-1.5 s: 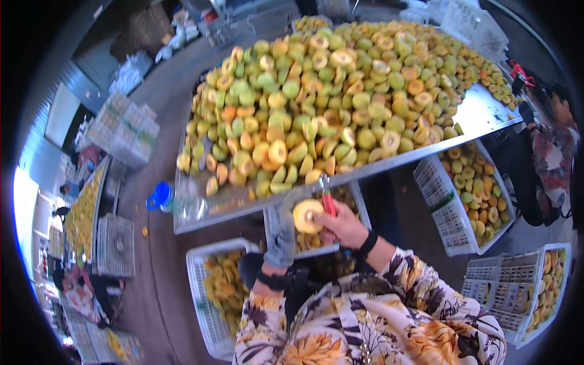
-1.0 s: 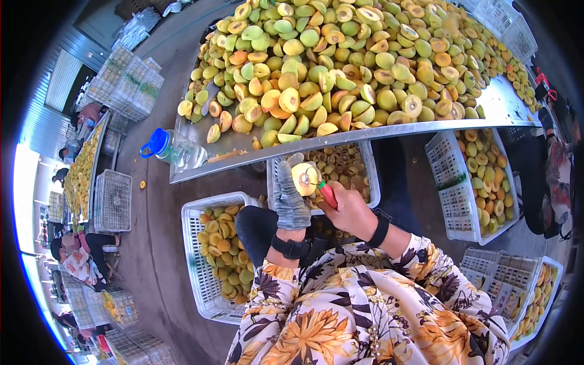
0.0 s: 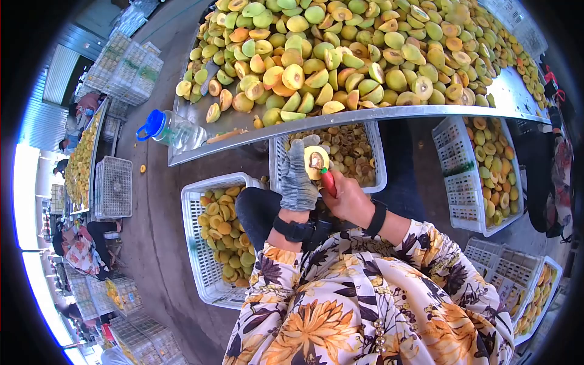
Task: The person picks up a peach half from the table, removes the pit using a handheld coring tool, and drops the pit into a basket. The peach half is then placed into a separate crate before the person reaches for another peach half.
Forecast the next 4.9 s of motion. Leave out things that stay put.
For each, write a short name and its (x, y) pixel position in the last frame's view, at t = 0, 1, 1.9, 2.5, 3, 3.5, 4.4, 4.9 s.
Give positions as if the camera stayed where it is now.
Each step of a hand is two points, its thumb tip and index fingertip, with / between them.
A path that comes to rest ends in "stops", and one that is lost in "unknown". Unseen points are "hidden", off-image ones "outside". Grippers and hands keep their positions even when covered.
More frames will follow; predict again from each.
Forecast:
red-handled coring tool: (327, 180) (327, 171) (338, 167) (331, 188) (325, 188) (325, 196) (343, 180) (346, 184)
yellow peach half: (316, 162) (303, 165) (307, 169) (323, 171) (318, 170) (316, 182) (237, 201) hidden
left hand: (293, 142)/(310, 138) (280, 146)/(291, 138) (284, 155)/(295, 150) (309, 155)/(319, 150) (306, 149)/(315, 151) (315, 160)/(322, 164) (244, 193)/(231, 183) (310, 112)/(288, 100)
right hand: (324, 193)/(329, 183) (319, 185)/(325, 176) (332, 183)/(339, 170) (329, 202)/(335, 194) (324, 203)/(327, 197) (326, 219)/(326, 218) (343, 193)/(349, 182) (340, 200)/(342, 191)

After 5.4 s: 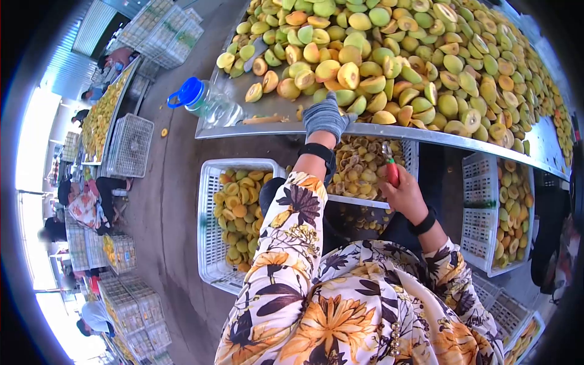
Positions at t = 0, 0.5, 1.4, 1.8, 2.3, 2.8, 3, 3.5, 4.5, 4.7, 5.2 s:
red-handled coring tool: (391, 169) (390, 175) (378, 171) (373, 185) (369, 190) (362, 197) (356, 203) (354, 201) (383, 184) (377, 186) (405, 159)
yellow-green peach half: (344, 97) (345, 94) (361, 154) (375, 162) (372, 167) (367, 175) (365, 183) (359, 181) hidden hidden hidden
left hand: (354, 116)/(329, 97) (351, 116)/(330, 85) (329, 133)/(352, 131) (347, 139)/(359, 136) (362, 147)/(371, 151) (355, 149)/(354, 148) (362, 157)/(367, 164) (350, 150)/(358, 158) (264, 163)/(251, 165) (321, 111)/(301, 104) (348, 117)/(336, 100)
right hand: (381, 184)/(386, 180) (381, 189)/(386, 177) (364, 181)/(375, 167) (368, 197)/(376, 187) (363, 212)/(365, 206) (354, 221)/(352, 218) (352, 226)/(348, 220) (348, 226)/(342, 222) (373, 197)/(382, 183) (371, 199)/(378, 186) (390, 165)/(395, 148)

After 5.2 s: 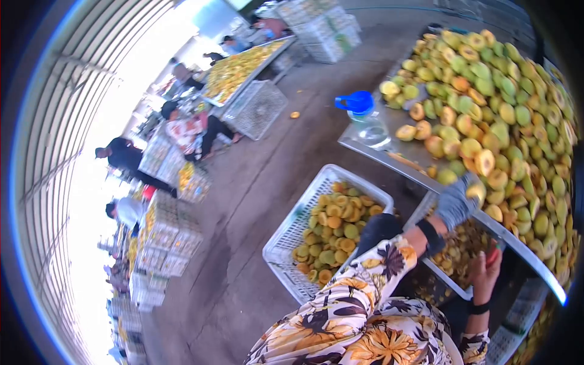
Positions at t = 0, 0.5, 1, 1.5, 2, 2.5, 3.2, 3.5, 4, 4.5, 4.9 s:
red-handled coring tool: (493, 255) (473, 237) (456, 270) (449, 277) (457, 285) (483, 255) (448, 256) (447, 256) (439, 264) (445, 259) (441, 257)
yellow peach half: (475, 193) (448, 231) (459, 250) (460, 259) (448, 263) (463, 246) (448, 240) (448, 240) (439, 248) (449, 242) (446, 242)
left hand: (475, 199)/(472, 180) (441, 210)/(448, 210) (461, 230)/(467, 229) (467, 243)/(469, 242) (462, 232)/(467, 246) (453, 220)/(468, 227) (450, 214)/(456, 218) (448, 213)/(455, 215) (451, 218)/(454, 241) (451, 218)/(459, 228) (450, 223)/(451, 222)
right hand: (481, 254)/(491, 242) (462, 245)/(470, 236) (447, 279)/(457, 276) (441, 287)/(449, 281) (444, 291)/(455, 285) (467, 252)/(466, 254) (439, 263)/(447, 261) (440, 265)/(447, 260) (437, 275)/(443, 269) (440, 270)/(446, 264) (433, 269)/(439, 263)

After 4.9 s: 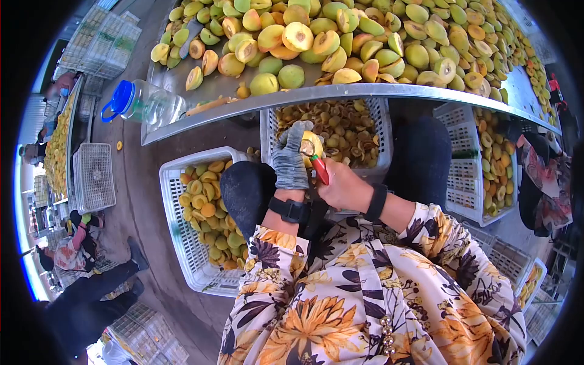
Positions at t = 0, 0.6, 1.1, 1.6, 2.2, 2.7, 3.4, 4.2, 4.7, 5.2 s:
red-handled coring tool: (318, 166) (336, 147) (344, 129) (324, 155) (323, 171) (321, 170) (328, 168) (322, 165) (323, 170) (319, 169)
yellow peach half: (311, 147) (301, 145) (316, 132) (305, 139) (312, 152) (312, 151) (316, 153) (311, 148) stops
left hand: (297, 126)/(299, 124) (274, 116)/(298, 115) (284, 121)/(311, 112) (278, 122)/(298, 115) (298, 124)/(313, 129) (298, 122)/(311, 128) (310, 127)/(319, 131) (300, 122)/(313, 126) (310, 124)/(319, 129) (307, 118)/(319, 127)
right hand: (320, 185)/(323, 173) (322, 165)/(331, 141) (318, 138)/(325, 140) (321, 170)/(331, 159) (329, 184)/(329, 172) (324, 183)/(326, 174) (332, 189)/(330, 185) (326, 190)/(322, 186) (327, 192)/(324, 189) (322, 194)/(322, 188)

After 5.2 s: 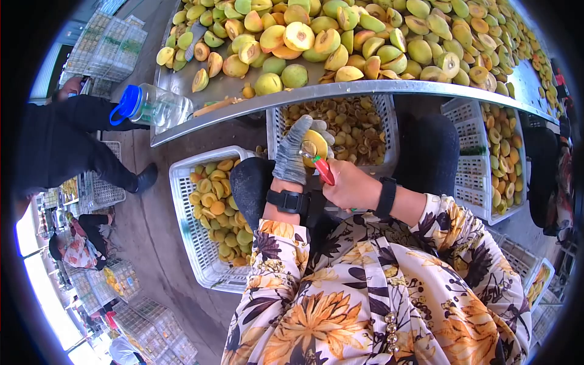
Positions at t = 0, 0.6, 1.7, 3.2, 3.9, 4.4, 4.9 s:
red-handled coring tool: (322, 167) (319, 163) (322, 168) (331, 152) (325, 162) (324, 167) (327, 167)
left hand: (308, 117)/(321, 125) (292, 119)/(303, 116) (299, 120)/(313, 124) (276, 121)/(299, 110) (297, 121)/(312, 119) (301, 122)/(315, 125) (314, 125)/(322, 129)
right hand: (325, 191)/(324, 185) (316, 191)/(315, 186) (329, 188)/(328, 183) (327, 168)/(337, 159) (329, 179)/(331, 169) (329, 183)/(327, 171) (336, 186)/(336, 181)

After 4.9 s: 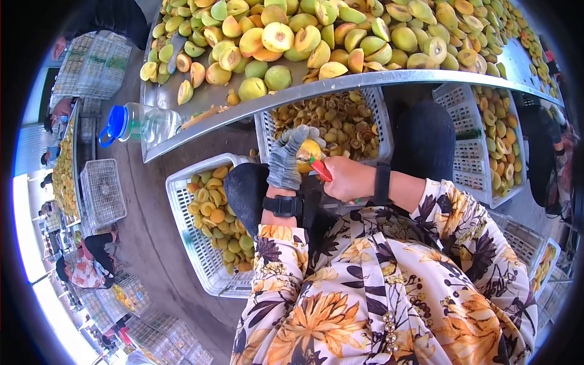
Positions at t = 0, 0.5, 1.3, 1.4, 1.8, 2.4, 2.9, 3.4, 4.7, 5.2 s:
red-handled coring tool: (318, 168) (312, 163) (326, 121) (325, 135) (336, 127) (350, 120) (320, 101) (318, 124) (327, 102) (355, 88)
yellow peach half: (309, 153) (299, 146) (283, 135) (274, 134) hidden hidden hidden hidden hidden hidden
green-skinned peach half: (252, 89) (252, 89) (252, 89) (252, 89) (252, 89) (239, 86) (295, 121) (281, 113) (319, 145) (324, 111)
left hand: (300, 127)/(310, 129) (280, 125)/(295, 123) (252, 110)/(281, 109) (239, 113)/(272, 111) (185, 180)/(171, 178) (248, 83)/(233, 75) (264, 91)/(303, 104) (244, 100)/(269, 87) (278, 93)/(314, 98) (275, 91)/(310, 84)
right hand: (329, 186)/(329, 181) (315, 184)/(313, 180) (317, 147)/(318, 142) (322, 148)/(328, 138) (333, 144)/(337, 123) (347, 137)/(350, 115) (302, 124)/(305, 105) (314, 143)/(319, 119) (325, 116)/(338, 100) (327, 109)/(337, 102)

